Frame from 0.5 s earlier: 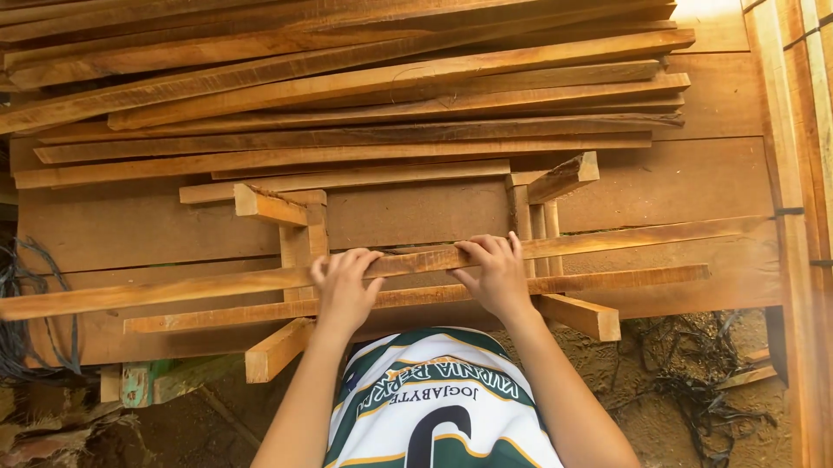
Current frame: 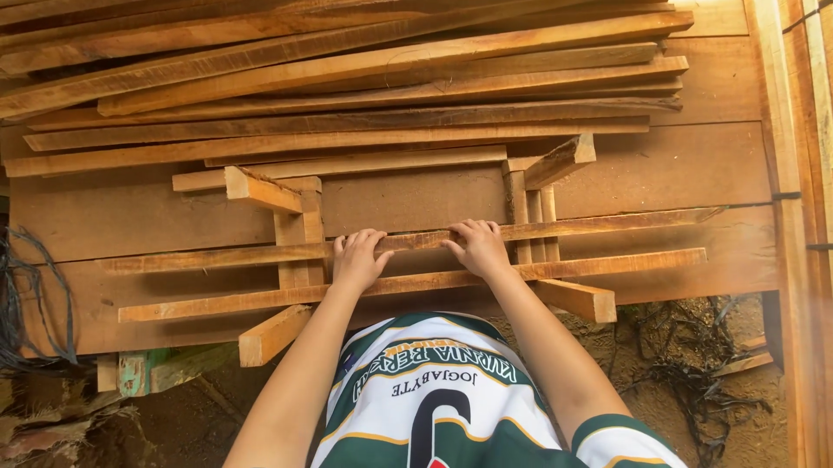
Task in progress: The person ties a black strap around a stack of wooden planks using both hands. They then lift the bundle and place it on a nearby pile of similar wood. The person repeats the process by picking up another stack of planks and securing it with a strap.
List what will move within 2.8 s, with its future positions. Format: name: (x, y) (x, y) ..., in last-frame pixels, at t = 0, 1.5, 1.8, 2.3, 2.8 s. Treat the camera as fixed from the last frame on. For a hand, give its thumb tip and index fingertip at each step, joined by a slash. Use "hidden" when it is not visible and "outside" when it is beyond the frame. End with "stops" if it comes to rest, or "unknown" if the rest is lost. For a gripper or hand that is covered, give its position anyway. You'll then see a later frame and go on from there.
long wooden plank with a pointed end: (414, 241) (412, 262) stops
left hand: (388, 256)/(383, 236) (389, 281)/(374, 257) (391, 283)/(376, 253) (394, 281)/(374, 265) (398, 281)/(379, 260)
right hand: (447, 246)/(450, 231) (432, 269)/(437, 252) (430, 269)/(437, 253) (416, 276)/(442, 262) (419, 277)/(446, 262)

